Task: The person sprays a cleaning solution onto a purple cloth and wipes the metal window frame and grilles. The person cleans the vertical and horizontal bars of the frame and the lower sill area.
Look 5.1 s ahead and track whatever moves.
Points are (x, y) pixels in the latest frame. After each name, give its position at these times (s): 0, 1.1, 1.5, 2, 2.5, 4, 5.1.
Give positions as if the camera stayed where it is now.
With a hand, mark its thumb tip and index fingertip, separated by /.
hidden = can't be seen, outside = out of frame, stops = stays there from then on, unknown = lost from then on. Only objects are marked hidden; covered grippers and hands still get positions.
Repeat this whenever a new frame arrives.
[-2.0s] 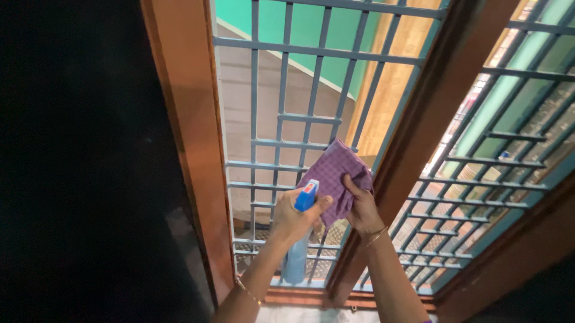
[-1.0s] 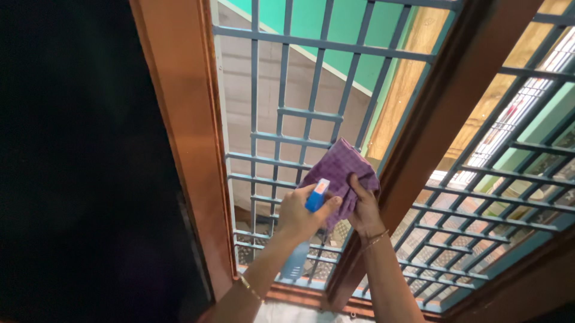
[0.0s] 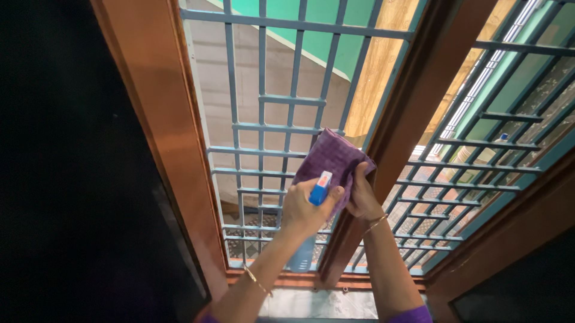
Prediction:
purple cloth: (333, 164) (335, 163) (343, 168) (341, 164) (341, 165) (334, 129) outside
spray bottle with blue nozzle: (309, 226) (307, 222) (301, 238) (285, 241) (308, 257) (293, 191) (220, 55)
left hand: (343, 188)/(329, 200) (346, 187)/(334, 197) (341, 204)/(328, 212) (324, 204)/(308, 215) (352, 225)/(334, 219) (334, 141)/(317, 146) outside
right hand: (364, 162)/(334, 159) (367, 164)/(334, 157) (381, 162)/(343, 152) (384, 160)/(343, 146) (386, 161)/(345, 148) (358, 134)/(333, 123) outside

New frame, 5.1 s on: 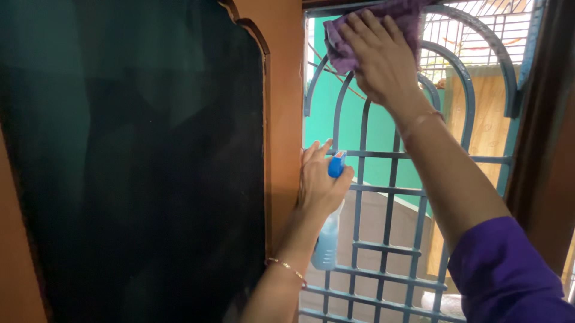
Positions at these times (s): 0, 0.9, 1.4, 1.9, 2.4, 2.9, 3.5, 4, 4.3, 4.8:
purple cloth: (370, 32) (352, 53) (352, 57) (375, 35) (450, 37) (430, 34) (462, 70) (455, 57) (482, 71) (480, 60)
spray bottle with blue nozzle: (330, 215) (330, 202) stops
left hand: (348, 169)/(343, 161) (356, 163)/(342, 112) (356, 163)/(333, 110) stops
right hand: (355, 69)/(337, 33) (344, 86)/(328, 53) (337, 92)/(323, 62) (367, 57)/(355, 34) (420, 67)/(418, 36) (423, 66)/(407, 33) (433, 83)/(443, 37) (413, 82)/(414, 36) (444, 74)/(475, 36) (438, 81)/(459, 40)

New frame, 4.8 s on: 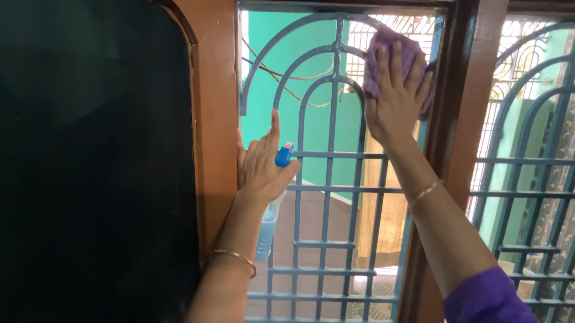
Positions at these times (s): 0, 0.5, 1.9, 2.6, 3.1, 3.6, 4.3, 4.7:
purple cloth: (397, 68) (398, 74) (363, 60) (370, 88) (350, 86) (344, 78) (336, 76) (281, 47)
right hand: (365, 85)/(381, 48) (373, 93)/(386, 56) (346, 88)/(363, 41) (323, 112)/(335, 71) (335, 92)/(348, 60) (343, 104)/(349, 65) (316, 105)/(294, 85) (261, 84)/(252, 45)

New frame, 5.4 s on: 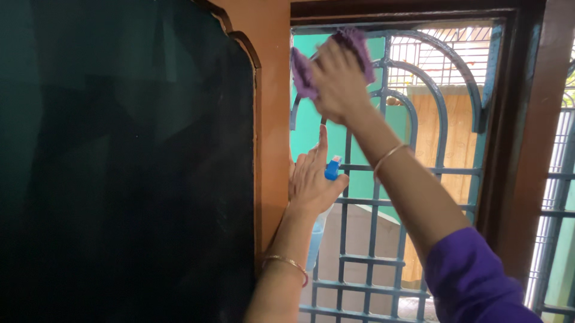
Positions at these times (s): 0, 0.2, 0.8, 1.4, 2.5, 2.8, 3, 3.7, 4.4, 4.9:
purple cloth: (332, 65) (325, 67) (328, 87) (356, 115) (370, 154) (382, 111) (380, 115) stops
spray bottle with blue nozzle: (319, 219) (319, 218) (319, 221) (328, 224) (350, 212) (342, 217) (359, 218) (369, 196) (368, 197) (352, 214)
left hand: (342, 181)/(318, 125) (340, 181)/(317, 127) (344, 176)/(323, 133) (334, 167)/(319, 133) (339, 144)/(323, 123) (354, 148)/(350, 155) (396, 152)/(374, 167) (384, 131)/(372, 152) (391, 132)/(375, 152) (370, 155)/(357, 164)
right hand: (312, 98)/(308, 59) (318, 90)/(292, 59) (340, 126)/(326, 85) (369, 109)/(362, 104) (369, 158)/(361, 125) (381, 114)/(392, 74) (382, 121)/(389, 82) (388, 122)/(388, 82) (388, 124)/(385, 88) (390, 114)/(386, 83)

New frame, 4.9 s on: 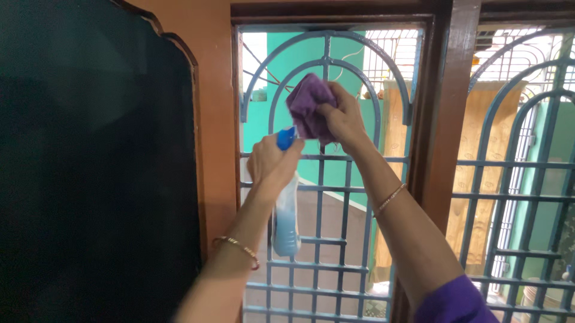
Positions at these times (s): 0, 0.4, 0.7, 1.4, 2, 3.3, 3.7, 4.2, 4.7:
purple cloth: (313, 108) (294, 74) (291, 71) (312, 54) (319, 54) (300, 120) (301, 124) (332, 99) (323, 73)
spray bottle with blue nozzle: (287, 196) (271, 207) (267, 216) stops
left hand: (302, 142)/(294, 151) (284, 158)/(269, 141) (286, 172)/(278, 173) (283, 177)/(278, 175) (285, 179)/(282, 175) (286, 179)/(280, 175) (286, 179)/(281, 178) stops
right hand: (323, 106)/(320, 77) (286, 99)/(265, 79) (281, 92)/(264, 83) (296, 69)/(281, 65) (314, 74)/(286, 59) (300, 144)/(275, 141) (302, 146)/(278, 137) (337, 138)/(314, 112) (314, 108)/(315, 76)

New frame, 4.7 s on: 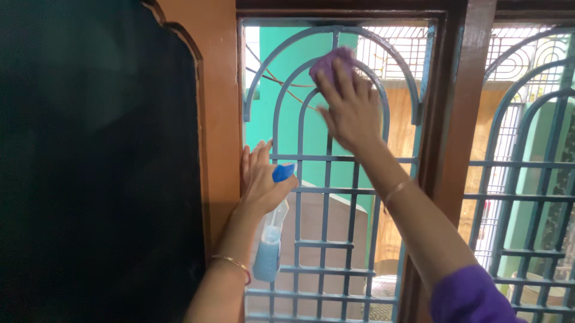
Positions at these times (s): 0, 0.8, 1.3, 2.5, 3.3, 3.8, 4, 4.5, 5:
purple cloth: (332, 70) (356, 99) (353, 99) (375, 83) (358, 61) (384, 87) (341, 83) (352, 87) (355, 100)
spray bottle with blue nozzle: (272, 224) (286, 220) stops
left hand: (295, 182)/(289, 181) (309, 181)/(304, 175) (307, 181)/(304, 177) (309, 184)/(307, 178) (306, 184)/(305, 180) (308, 182)/(304, 183) (307, 184)/(302, 183) (307, 186)/(300, 184) (309, 182)/(307, 180)
right hand: (322, 107)/(324, 73) (344, 114)/(363, 84) (346, 118)/(363, 83) (372, 102)/(374, 66) (368, 83)/(364, 44) (375, 112)/(394, 76) (346, 106)/(348, 67) (342, 110)/(353, 75) (350, 119)/(367, 88)

